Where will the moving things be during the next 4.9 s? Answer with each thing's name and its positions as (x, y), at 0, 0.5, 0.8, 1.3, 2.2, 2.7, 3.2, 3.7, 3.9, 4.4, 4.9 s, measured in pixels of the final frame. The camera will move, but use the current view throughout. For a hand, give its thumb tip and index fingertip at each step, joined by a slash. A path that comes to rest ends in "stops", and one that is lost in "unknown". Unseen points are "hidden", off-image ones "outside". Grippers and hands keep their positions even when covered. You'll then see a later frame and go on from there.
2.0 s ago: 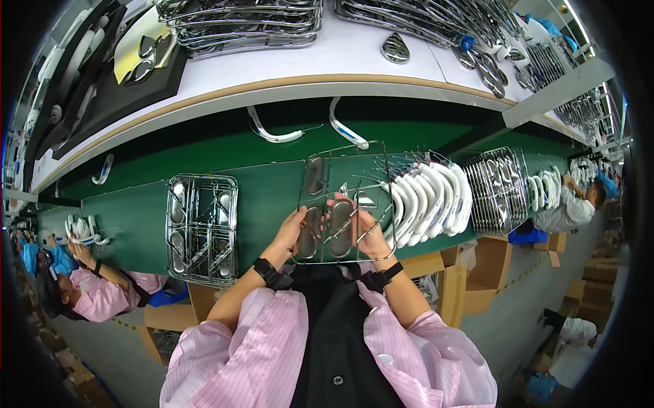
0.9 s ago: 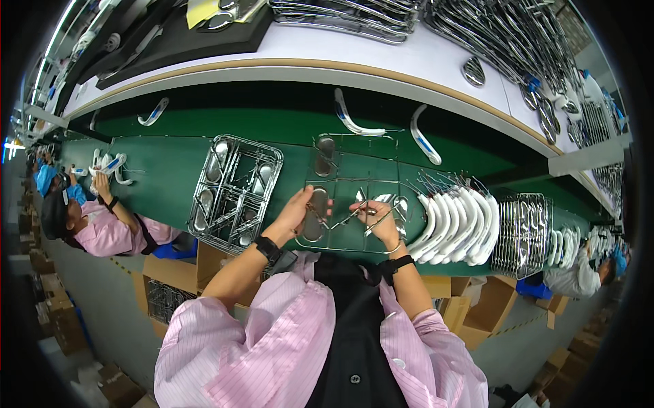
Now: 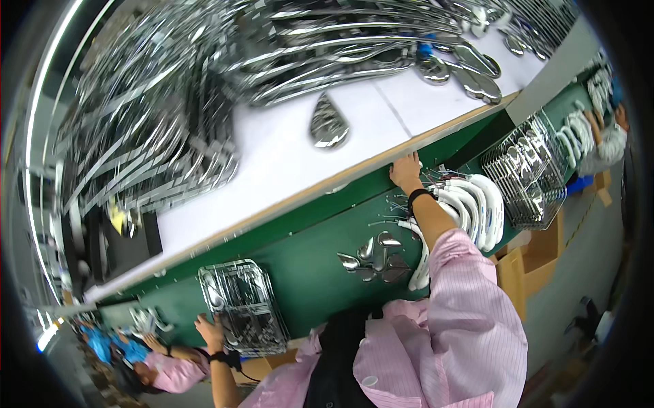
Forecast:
chrome frame with oval parts: (529, 171) (529, 171) (529, 171) (529, 171) (534, 164) (541, 165) (534, 167) (553, 206) (501, 268) (357, 277) (324, 273)
white curved part with blue tape: (394, 219) (451, 180) (496, 228) (493, 218) (490, 217) (490, 217) (490, 217) hidden hidden hidden hidden
white curved part with blue tape: (237, 290) (237, 290) (391, 165) (479, 266) (478, 233) (464, 235) (464, 235) hidden hidden hidden hidden
left hand: (216, 317)/(203, 314) (321, 199)/(328, 175) (331, 186)/(332, 175) (415, 232)/(408, 227) (449, 231)/(435, 220) (413, 228)/(403, 216) (425, 267)/(420, 248) (457, 301)/(465, 271) (463, 307)/(486, 287) (314, 307)/(331, 303) (283, 306)/(298, 300)
right hand: (395, 166)/(397, 152) (424, 211)/(442, 197) (469, 247)/(483, 240) (473, 223)/(486, 216) (523, 208)/(539, 186) (543, 205)/(553, 187) (545, 201)/(555, 180) (565, 258)/(577, 232) (524, 312)/(530, 287) (408, 269)/(394, 265) (379, 273)/(378, 264)

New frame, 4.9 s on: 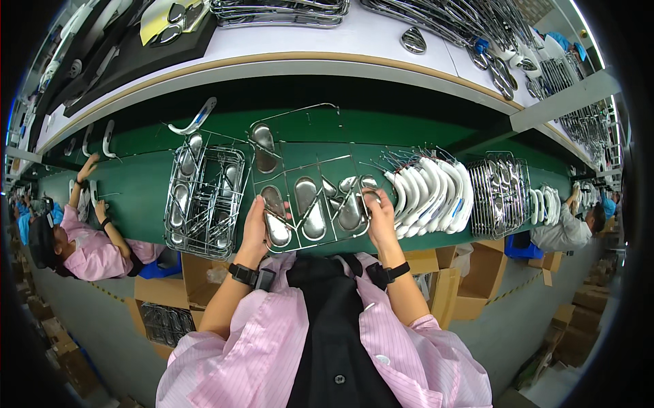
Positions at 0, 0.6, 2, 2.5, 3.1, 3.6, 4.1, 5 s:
chrome frame with oval parts: (309, 184) (345, 192) (338, 175) (220, 180) (209, 189) (220, 185) (209, 188) (203, 197)
left hand: (258, 196)/(274, 197) (300, 193)/(316, 197) (288, 185)/(306, 189) (190, 207)/(196, 202) (172, 202)/(165, 197) (180, 188)/(171, 183) (182, 194)/(173, 192) (179, 195)/(190, 192)
right hand: (367, 197)/(367, 189) (351, 195)/(347, 192) (342, 198)/(339, 193) (274, 193)/(270, 189) (284, 206)/(288, 200) (305, 206)/(302, 201) (245, 206)/(259, 199) (245, 198)/(238, 205)

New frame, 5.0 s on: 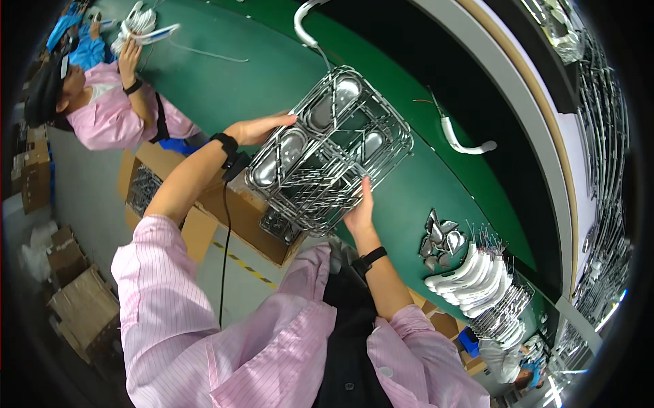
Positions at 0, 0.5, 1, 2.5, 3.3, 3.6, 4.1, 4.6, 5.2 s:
chrome frame with oval parts: (329, 148) (340, 171) (309, 258) (250, 183) (253, 185) (253, 185) hidden hidden hidden
stack of chrome frames: (329, 151) (344, 170) (311, 257) (249, 183) (252, 189) (252, 189) (252, 189) hidden hidden
white curved part with blue tape: (460, 146) (460, 146) (460, 146) (460, 146) (460, 146) (460, 146) (460, 146) (460, 146) (490, 254)
left hand: (296, 119)/(303, 116) (303, 154)/(301, 144) (272, 269)/(266, 251) (235, 170)/(240, 174) (242, 225)/(242, 219) (242, 271)/(241, 266) (337, 241)/(337, 237) (489, 211)/(501, 208) (512, 269)/(511, 264)
right hand: (365, 178)/(348, 172) (388, 176)/(373, 173) (347, 243)/(335, 246) (269, 191)/(270, 192) (248, 256)/(256, 251) (329, 320)/(330, 317) (445, 334)/(447, 334) (484, 302)/(490, 299) (510, 288)/(531, 281)

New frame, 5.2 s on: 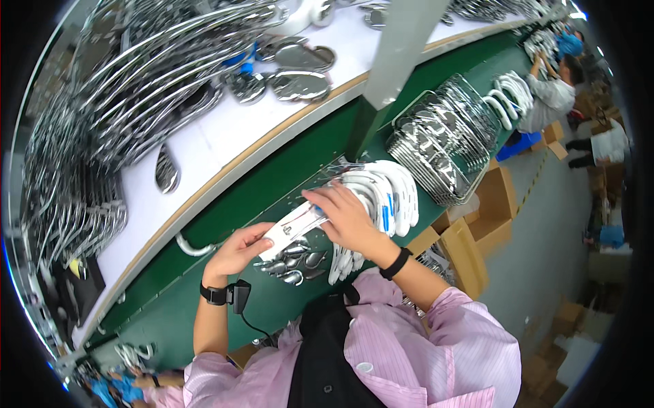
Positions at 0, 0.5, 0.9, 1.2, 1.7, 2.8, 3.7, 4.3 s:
white curved part with blue tape: (301, 217) (366, 201) (364, 199) hidden hidden hidden hidden hidden
white curved part with blue tape: (190, 249) (201, 244) (207, 246) (238, 211) (334, 237) (346, 229) (341, 233) (341, 233)
chrome frame with oval parts: hidden hidden hidden hidden (447, 145) (447, 145) (451, 136) (321, 290)
left hand: (271, 238)/(279, 225) (207, 236)/(200, 250) (194, 233)/(194, 233) (231, 235)/(228, 228) (314, 248)/(297, 229) (352, 257)/(334, 235) (315, 254)/(302, 241) (298, 315)/(303, 297)
right hand: (321, 221)/(310, 191) (367, 217)/(377, 204) (369, 216)/(381, 197) (325, 245)/(333, 213) (390, 231)/(399, 218) (396, 207)/(408, 195) (457, 176)/(471, 153) (366, 313)/(352, 282)

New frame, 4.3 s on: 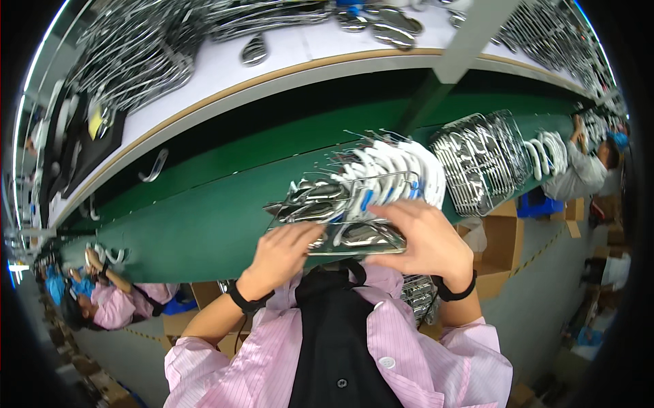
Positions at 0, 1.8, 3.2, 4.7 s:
chrome frame with oval parts: (342, 219) (270, 210) (212, 232) (198, 233)
chrome frame with oval parts: hidden (466, 161) (466, 161) (356, 248)
chrome oval cover: hidden (274, 232) (269, 213) hidden
left hand: (303, 246)/(318, 225) (253, 221)/(260, 218) (192, 241)/(198, 242) (319, 259)/(331, 221)
right hand: (383, 251)/(381, 210) (280, 213)/(277, 209) (282, 224)/(286, 207) (410, 288)/(437, 245)

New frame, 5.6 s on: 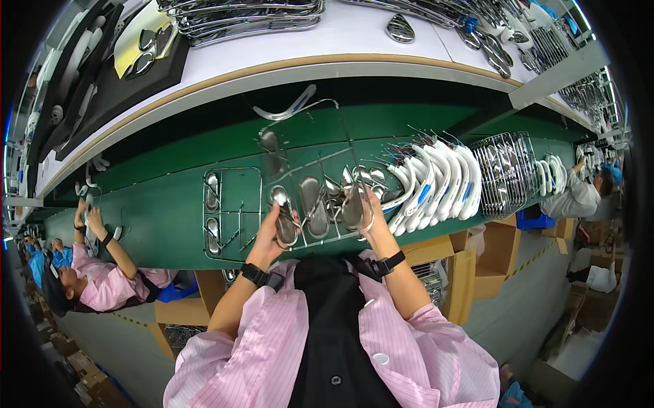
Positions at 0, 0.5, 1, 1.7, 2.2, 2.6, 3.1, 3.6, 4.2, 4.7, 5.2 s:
chrome frame with oval parts: (310, 178) (320, 171) (342, 190) (321, 176) (249, 198) (226, 209) (232, 210) stops
chrome frame with oval parts: (506, 173) (506, 173) (506, 173) (506, 173) (506, 173) (506, 173) (504, 165) (517, 162) (379, 219) (311, 200) (292, 187)
chrome oval cover: hidden hidden (337, 215) (334, 212) (343, 190) hidden hidden hidden hidden hidden hidden
left hand: (274, 204)/(288, 206) (279, 192)/(293, 198) (301, 200)/(318, 207) (290, 194)/(302, 199) (224, 216)/(231, 220) (203, 222)/(195, 222) (283, 234)/(266, 225) (330, 221)/(319, 201) (321, 240)/(324, 224) (278, 213)/(288, 216) (271, 208)/(280, 205)
right hand: (355, 191)/(349, 185) (356, 201)/(353, 194) (348, 204)/(349, 192) (339, 217)/(335, 202) (343, 205)/(349, 191) (455, 199)/(463, 187) (495, 194)/(506, 185) (520, 188)/(529, 180) (444, 214)/(447, 182) (364, 193)/(337, 179) (368, 207)/(354, 195)

